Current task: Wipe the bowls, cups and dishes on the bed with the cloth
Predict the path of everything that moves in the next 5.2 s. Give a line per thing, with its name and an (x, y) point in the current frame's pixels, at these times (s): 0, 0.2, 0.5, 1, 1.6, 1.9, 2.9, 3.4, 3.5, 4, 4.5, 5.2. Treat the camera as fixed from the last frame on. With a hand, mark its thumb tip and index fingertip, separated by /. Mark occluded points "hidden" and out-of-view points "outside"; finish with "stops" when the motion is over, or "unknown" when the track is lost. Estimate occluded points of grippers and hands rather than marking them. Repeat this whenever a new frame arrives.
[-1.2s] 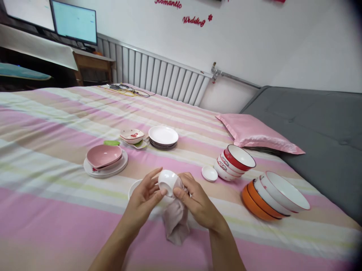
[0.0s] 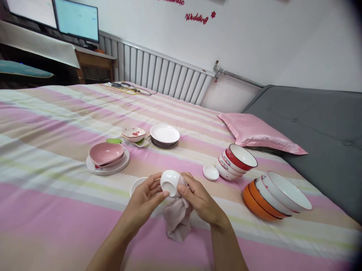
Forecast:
small white dish: (171, 183) (170, 181) (166, 175) (166, 175) (168, 172) (172, 176) (163, 172) (168, 179) (168, 177) (167, 175) (169, 179) (171, 176)
pale pink cloth: (178, 215) (177, 216) (176, 216) (178, 213) (185, 209) (184, 213) (179, 216) (180, 214) stops
left hand: (170, 192)/(169, 174) (169, 187)/(168, 177) (167, 184)/(167, 177) (168, 185)/(167, 180) (170, 182)/(170, 178) (174, 184)/(171, 175) (164, 178)/(169, 176) (169, 185)/(163, 175) (171, 184)/(164, 177) (169, 182)/(166, 175) (170, 185)/(167, 173) (168, 183)/(165, 171)
right hand: (179, 184)/(179, 192) (176, 185)/(176, 191) (173, 183)/(169, 186) (174, 184)/(178, 168) (177, 179)/(178, 178) (179, 182)/(180, 186) (169, 182)/(169, 184) (174, 183)/(174, 184) (173, 182)/(173, 182) (175, 181)/(173, 183) (177, 184)/(177, 185) (180, 182)/(178, 184)

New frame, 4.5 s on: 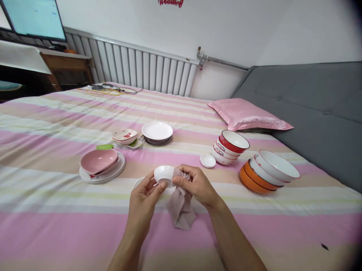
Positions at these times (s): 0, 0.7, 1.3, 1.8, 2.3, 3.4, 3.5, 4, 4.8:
small white dish: (165, 176) (167, 173) (163, 174) (170, 175) (165, 174) (160, 172) (162, 172) (165, 175) (161, 170)
left hand: (167, 181)/(163, 171) (165, 180)/(160, 169) (168, 182)/(159, 175) (167, 181)/(159, 169) (168, 181)/(160, 176) (161, 178)/(160, 176) (163, 178)/(162, 175) (166, 180)/(162, 175) (159, 179)/(157, 176)
right hand: (173, 180)/(174, 180) (176, 177)/(175, 179) (171, 179)/(172, 179) (178, 175)/(177, 177) (172, 180)/(171, 178) (168, 180)/(170, 182) (170, 179)/(172, 181) (171, 178)/(171, 179) (178, 165)/(179, 172)

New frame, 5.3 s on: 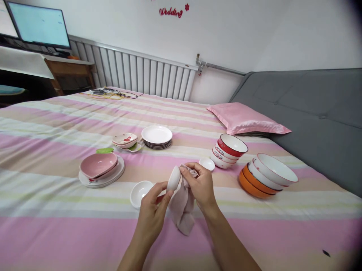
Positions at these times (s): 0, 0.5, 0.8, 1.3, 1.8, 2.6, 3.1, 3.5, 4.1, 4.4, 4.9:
small white dish: (174, 179) (160, 170) (164, 183) (155, 174) (153, 173) (171, 178) (167, 176) (158, 179) (153, 181) (155, 187) (171, 193)
pale pink cloth: (183, 205) (181, 224) (179, 215) (177, 212) (173, 227) (180, 206) (180, 207) (177, 209) (188, 193) (186, 194) (187, 206)
left hand: (172, 191)/(177, 182) (162, 187)/(163, 177) (166, 191)/(169, 186) (149, 183)/(147, 179) (150, 180)/(152, 179) (164, 189)/(172, 181) (162, 192)/(168, 180) (162, 188)/(153, 167) (149, 189)/(147, 169) (146, 192)/(152, 170) (160, 195)/(168, 176)
right hand: (182, 167)/(182, 168) (165, 188)/(151, 182) (172, 181)/(159, 177) (174, 175)/(165, 165) (161, 191)/(147, 183) (183, 170)/(176, 162) (178, 174)/(176, 167) (172, 177)/(168, 171) (197, 168)/(193, 162) (193, 173)/(186, 166) (189, 167)/(182, 165)

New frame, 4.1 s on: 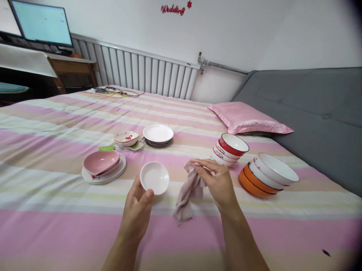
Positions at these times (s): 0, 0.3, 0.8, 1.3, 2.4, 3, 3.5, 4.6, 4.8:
small white dish: (154, 178) (156, 184) (172, 190) (167, 188) (156, 185) (164, 182) (168, 183) (172, 186) (171, 184)
pale pink cloth: (188, 190) (187, 191) (188, 203) (186, 208) (182, 215) (182, 212) (182, 215) (184, 211) (187, 212)
left hand: (150, 186)/(148, 166) (147, 188)/(153, 168) (161, 191)/(169, 174) (155, 179)/(165, 177) (150, 180)/(157, 177) (159, 183)/(161, 168) (161, 182)/(166, 174) (171, 187)/(173, 172) (169, 187)/(171, 172)
right hand: (198, 166)/(193, 160) (193, 170)/(187, 164) (190, 164)/(183, 162) (177, 176)/(183, 175) (169, 188)/(158, 185) (171, 179)/(166, 175) (170, 182)/(162, 180) (173, 175)/(172, 174) (169, 185)/(166, 185)

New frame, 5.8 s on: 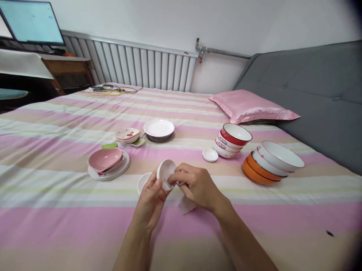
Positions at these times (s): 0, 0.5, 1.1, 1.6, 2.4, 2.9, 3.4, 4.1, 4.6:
small white dish: (166, 175) (169, 176) (165, 173) (172, 177) (169, 175) (171, 189) (173, 190) (174, 179) (173, 177)
pale pink cloth: (187, 203) (187, 203) (189, 213) (190, 209) (187, 205) (190, 207) (193, 204) stops
left hand: (161, 177)/(164, 164) (166, 180)/(164, 163) (165, 183)/(159, 161) (167, 178)/(169, 163) (161, 175)/(167, 165) (163, 172)/(171, 173) (168, 179)/(172, 182) (178, 188)/(171, 169) (172, 182)/(172, 171)
right hand: (182, 181)/(169, 183) (180, 170)/(170, 166) (167, 185)/(163, 184) (175, 170)/(170, 167) (177, 172)/(170, 171) (174, 175)/(164, 176) (174, 173)/(170, 171) (180, 167)/(174, 165) (180, 167)/(173, 166)

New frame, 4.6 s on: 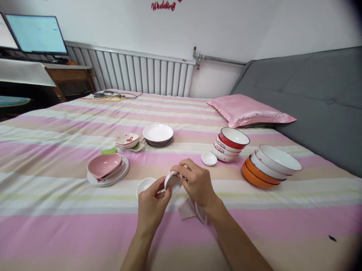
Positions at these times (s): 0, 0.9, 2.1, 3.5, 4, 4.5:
small white dish: (173, 181) (165, 177) (161, 179) (160, 180) (166, 180) (164, 177)
pale pink cloth: (192, 209) (188, 211) (182, 215) (181, 216) (188, 214) (184, 214)
left hand: (172, 187)/(171, 176) (166, 181)/(161, 175) (159, 182)/(162, 188) (162, 183)/(160, 182) (163, 182)/(157, 177) (162, 182)/(157, 183)
right hand: (179, 172)/(172, 171) (174, 174)/(176, 184) (172, 175)/(173, 185) (172, 176)/(171, 184) (178, 173)/(178, 179) (176, 173)/(174, 182)

